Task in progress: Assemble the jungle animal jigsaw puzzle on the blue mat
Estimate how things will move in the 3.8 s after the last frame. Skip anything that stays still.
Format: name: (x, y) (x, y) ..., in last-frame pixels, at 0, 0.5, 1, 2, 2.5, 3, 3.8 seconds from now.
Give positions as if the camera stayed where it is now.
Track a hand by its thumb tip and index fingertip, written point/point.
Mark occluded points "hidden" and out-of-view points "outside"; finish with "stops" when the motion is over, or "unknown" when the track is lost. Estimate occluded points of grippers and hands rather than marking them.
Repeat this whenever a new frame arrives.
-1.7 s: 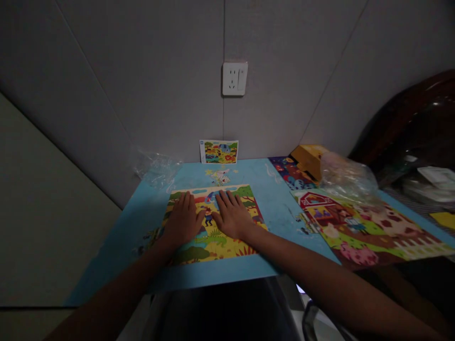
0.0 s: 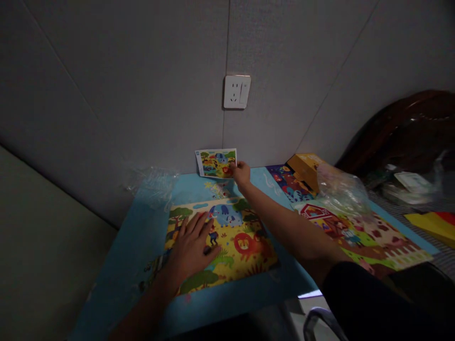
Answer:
jungle animal jigsaw puzzle: (219, 241) (210, 242) (228, 202) (250, 184) (259, 183) stops
jungle reference picture card: (217, 163) (236, 244) (247, 208) (265, 192) stops
clear bubble wrap bag: (343, 191) (343, 191) (343, 191) (343, 191) (334, 189) (340, 186) (271, 237)
left hand: (218, 247)/(213, 222) (184, 281)/(193, 256) (214, 235)/(214, 217) (235, 211)/(233, 197) (235, 211)/(233, 197) (233, 211)/(232, 196) (255, 226)/(253, 216)
right hand: (230, 163)/(230, 166) (247, 281)/(245, 240) (256, 224)/(253, 208) unknown

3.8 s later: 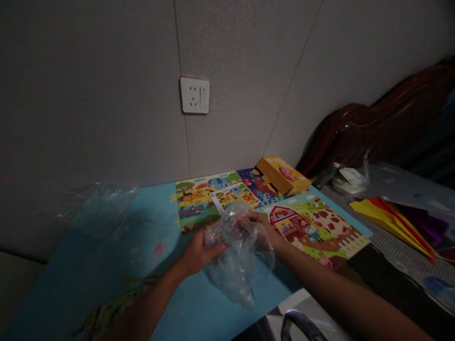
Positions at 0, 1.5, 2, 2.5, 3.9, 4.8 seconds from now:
clear bubble wrap bag: (238, 254) (167, 195) (239, 182) (245, 188) stops
orange puzzle box: (283, 175) (283, 175) (288, 172) (226, 225) (191, 268) (164, 275)
farm jigsaw puzzle: (313, 230) (313, 230) (313, 230) (313, 230) (310, 233) (292, 248)
left hand: (222, 243)/(222, 229) (159, 207)/(144, 208) (226, 189)/(206, 184) unknown

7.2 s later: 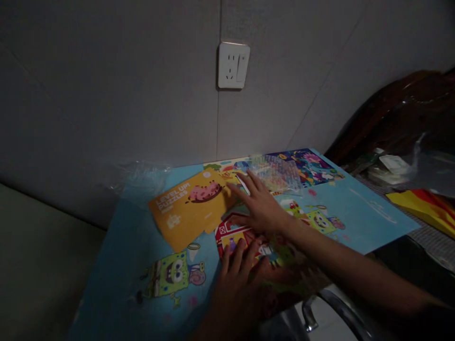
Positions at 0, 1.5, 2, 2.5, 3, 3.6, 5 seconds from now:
orange puzzle box: (193, 205) (229, 173) (230, 178) stops
farm jigsaw puzzle: (274, 258) (282, 238) stops
bunch of farm puzzle pieces: hidden hidden hidden hidden (223, 215) (228, 215) (218, 207)
left hand: (264, 288)/(267, 260) (224, 206)/(224, 198) (207, 192)/(211, 190) (216, 210)/(210, 212) (222, 220)/(218, 215) (229, 220)/(228, 218) (219, 206)/(215, 209)
right hand: (236, 219)/(229, 186) (249, 168)/(236, 146) (245, 133)/(239, 128) (236, 191)/(232, 189) (242, 200)/(235, 194) (238, 212)/(237, 212) (237, 235)/(247, 232)

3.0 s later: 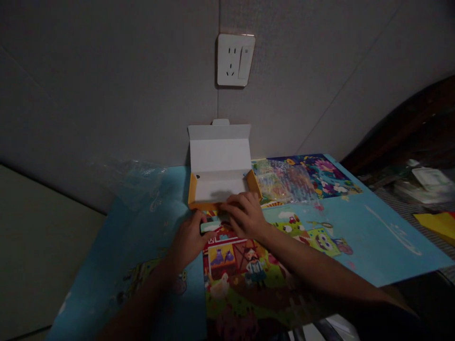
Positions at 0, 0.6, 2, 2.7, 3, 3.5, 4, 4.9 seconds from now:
bunch of farm puzzle pieces: (210, 226) (215, 228) (204, 219) (203, 226) (204, 230) (206, 253) (201, 247) (206, 291)
left hand: (209, 231)/(205, 226) (215, 234)/(215, 232) (204, 219)/(201, 221) (209, 225)/(206, 219) (211, 231)/(213, 216) (212, 251)/(213, 248) (210, 246)/(216, 230) (216, 267)/(209, 252)
right hand: (230, 215)/(222, 208) (225, 227)/(224, 227) (218, 255)/(231, 251) (222, 286)/(218, 277) (220, 288)/(212, 285) (209, 251)/(215, 248) (214, 336)/(210, 324) (235, 339)/(232, 295)

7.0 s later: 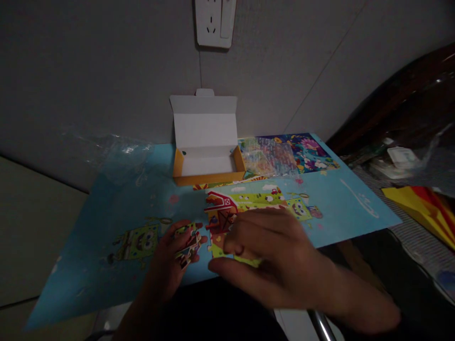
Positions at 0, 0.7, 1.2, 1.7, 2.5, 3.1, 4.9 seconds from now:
bunch of farm puzzle pieces: hidden (188, 238) (189, 238) (200, 252) (192, 241) (194, 238) (196, 227)
right hand: (230, 278)/(232, 256) (220, 257)/(214, 247) (223, 257)/(215, 252) (214, 268)/(207, 250) (219, 223)/(211, 220) (203, 228)/(198, 210) (214, 207)/(208, 202)

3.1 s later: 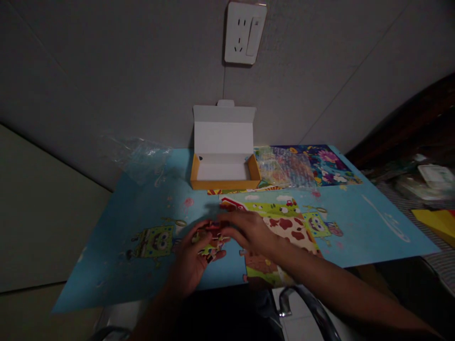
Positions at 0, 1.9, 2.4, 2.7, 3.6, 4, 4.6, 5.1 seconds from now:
orange puzzle box: (225, 171) (225, 171) (225, 171) (225, 171) (225, 171) (225, 171) (211, 172) (210, 174)
farm jigsaw puzzle: (272, 232) (272, 232) (272, 232) (272, 232) (272, 232) (272, 232) (281, 241) (266, 242)
bunch of farm puzzle pieces: (211, 242) (213, 232) (213, 230) (214, 232) (230, 174) (237, 169) (224, 173) (224, 173)
left hand: (215, 231)/(211, 224) (213, 234)/(212, 217) (207, 223)/(210, 214) (214, 226)/(212, 215) (246, 171)/(238, 169) (234, 171)/(231, 165) (213, 194)/(216, 179) (239, 285)/(259, 276)
right hand: (220, 234)/(215, 216) (230, 214)/(224, 208) (221, 228)/(215, 218) (230, 214)/(215, 205) (249, 215)/(236, 207) (281, 229)/(271, 220) (278, 226)/(284, 210) (264, 230)/(269, 213)

